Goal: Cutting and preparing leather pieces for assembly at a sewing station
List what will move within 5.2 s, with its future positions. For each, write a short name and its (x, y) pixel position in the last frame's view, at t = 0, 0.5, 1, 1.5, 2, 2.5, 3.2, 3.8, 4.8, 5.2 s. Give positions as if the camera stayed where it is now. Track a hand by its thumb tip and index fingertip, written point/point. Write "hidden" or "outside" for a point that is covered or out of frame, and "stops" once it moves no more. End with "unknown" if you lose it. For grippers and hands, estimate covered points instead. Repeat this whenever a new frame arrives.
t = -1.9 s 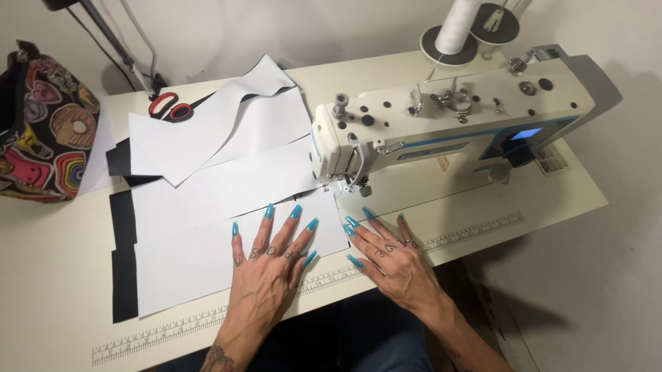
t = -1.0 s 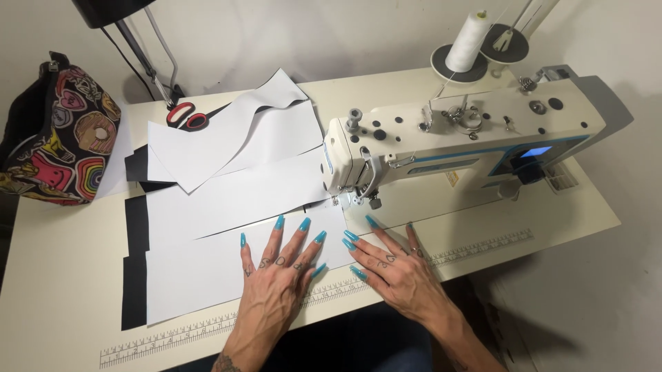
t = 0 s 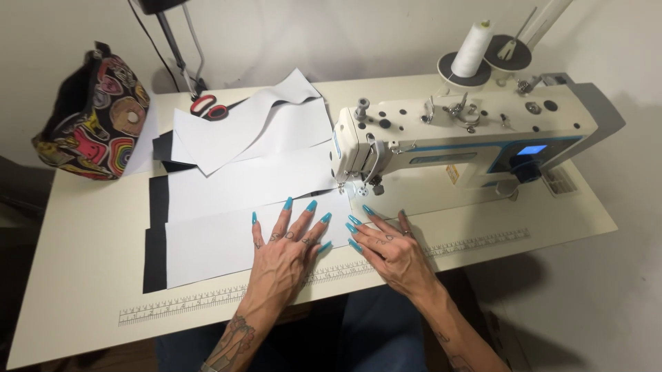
white and black leather strip: (248, 240) (247, 243) (243, 244) (246, 247) (246, 241) (246, 240) (247, 235) (245, 238) (246, 225) (245, 216)
left hand: (320, 245)/(325, 218) (322, 244)/(326, 221) (324, 247)/(323, 225) (325, 248)/(325, 224) (322, 243)/(321, 220) (319, 241)/(321, 219) (319, 236)/(320, 216) (319, 242)/(321, 219) (315, 227)/(316, 207) (314, 218)/(316, 199)
right hand: (360, 248)/(352, 233) (352, 262)/(348, 246) (350, 266)/(349, 250) (349, 268)/(348, 248) (351, 266)/(348, 244) (364, 253)/(367, 225) (471, 214)/(481, 201) (475, 213)/(493, 190) (369, 274)/(365, 247) (369, 272)/(366, 246)

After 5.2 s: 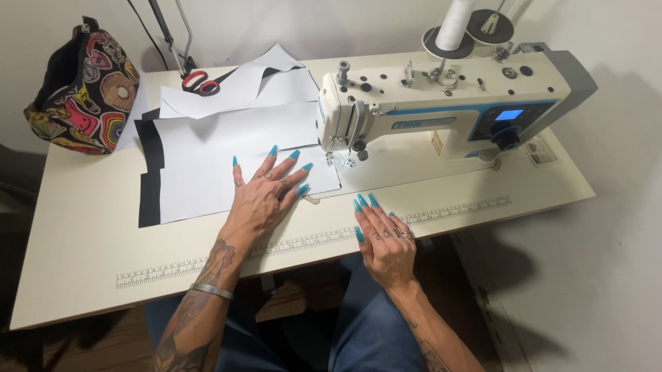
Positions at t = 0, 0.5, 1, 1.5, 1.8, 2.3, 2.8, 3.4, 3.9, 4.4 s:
white and black leather strip: (240, 185) (241, 178) (241, 174) (239, 171) (238, 168) (236, 166) (235, 162) stops
left hand: (307, 186)/(309, 170) (305, 181)/(309, 165) (304, 176)/(309, 161) (303, 173)/(309, 157) (303, 172)/(308, 155) (301, 170)/(306, 153) (300, 165)/(304, 149) stops
right hand: (360, 235)/(357, 212) (421, 190)/(424, 166) (457, 175)/(480, 158) (456, 175)/(483, 156) (457, 177)/(484, 157) (457, 178)/(483, 159) (457, 178)/(483, 158) (455, 179)/(483, 159) (459, 183)/(468, 170) (457, 186)/(467, 174)

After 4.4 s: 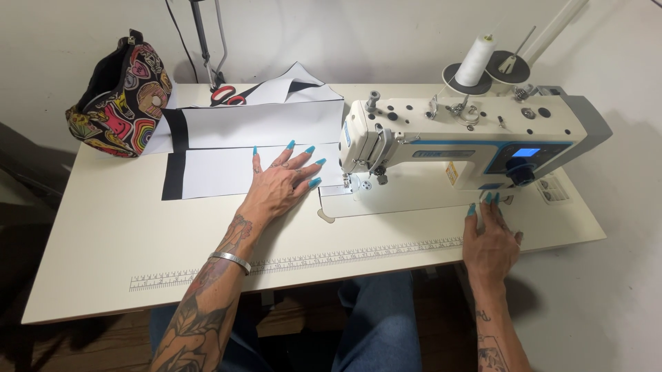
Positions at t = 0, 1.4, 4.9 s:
right hand: (472, 214)/(482, 203) (481, 217)/(512, 198) unknown

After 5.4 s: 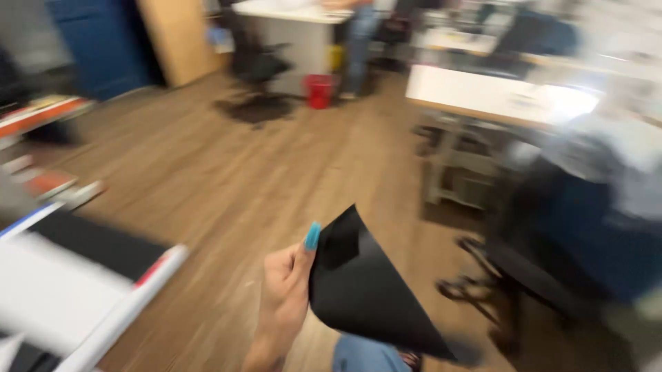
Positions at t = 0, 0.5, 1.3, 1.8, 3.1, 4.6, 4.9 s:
white and black leather strip: (370, 289) outside outside outside outside outside outside
left hand: (314, 232)/(288, 274) outside outside outside outside outside outside

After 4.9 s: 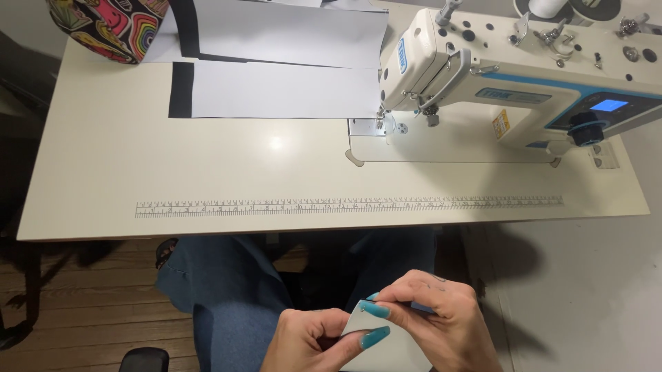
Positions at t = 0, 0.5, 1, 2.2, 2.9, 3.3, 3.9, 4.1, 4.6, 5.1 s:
white and black leather strip: (381, 343) (388, 337) (398, 342) (303, 196) (286, 168) (287, 153) stops
left hand: (377, 332)/(353, 354) (368, 329)/(375, 318) (371, 335)/(374, 319) (216, 178)/(204, 176) (204, 145)/(193, 152) (327, 191)/(341, 151) (334, 183)/(346, 152) (335, 179)/(345, 150) (346, 173)/(348, 147) (343, 176)/(345, 150)
right hand: (375, 307)/(373, 304) (422, 331)/(415, 304) (437, 331)/(443, 325) (413, 169)/(416, 166) (395, 140)/(396, 138) (394, 137)/(394, 135) (386, 178)/(393, 150) (385, 182)/(388, 157) (388, 175)/(386, 154) (383, 181)/(386, 160)

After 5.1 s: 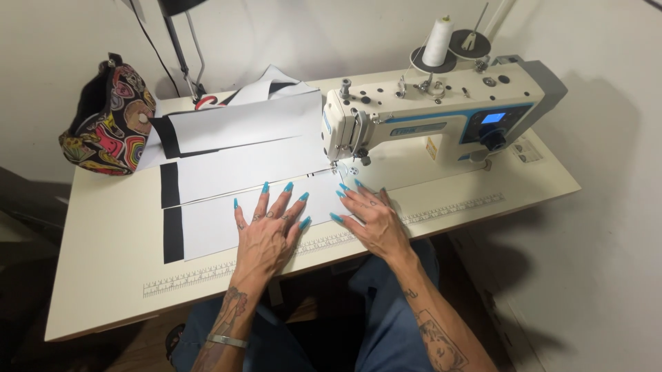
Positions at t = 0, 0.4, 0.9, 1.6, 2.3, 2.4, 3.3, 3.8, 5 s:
white and black leather strip: (254, 215) (253, 217) (255, 218) (254, 209) (254, 202) (253, 201) (248, 182) (248, 176) (245, 171)
left hand: (304, 220)/(304, 199) (304, 222)/(304, 201) (305, 223)/(304, 202) (303, 214)/(301, 196) (295, 209)/(297, 189) (295, 206)/(297, 187) (288, 188)/(291, 169) (287, 180)/(291, 163) (283, 177)/(289, 160)
right hand: (339, 216)/(338, 199) (339, 219)/(343, 207) (340, 220)/(345, 211) (341, 221)/(340, 207) (358, 205)/(360, 191) (363, 207)/(363, 192) (441, 176)/(454, 159) (444, 175)/(469, 153) (450, 179)/(466, 154)

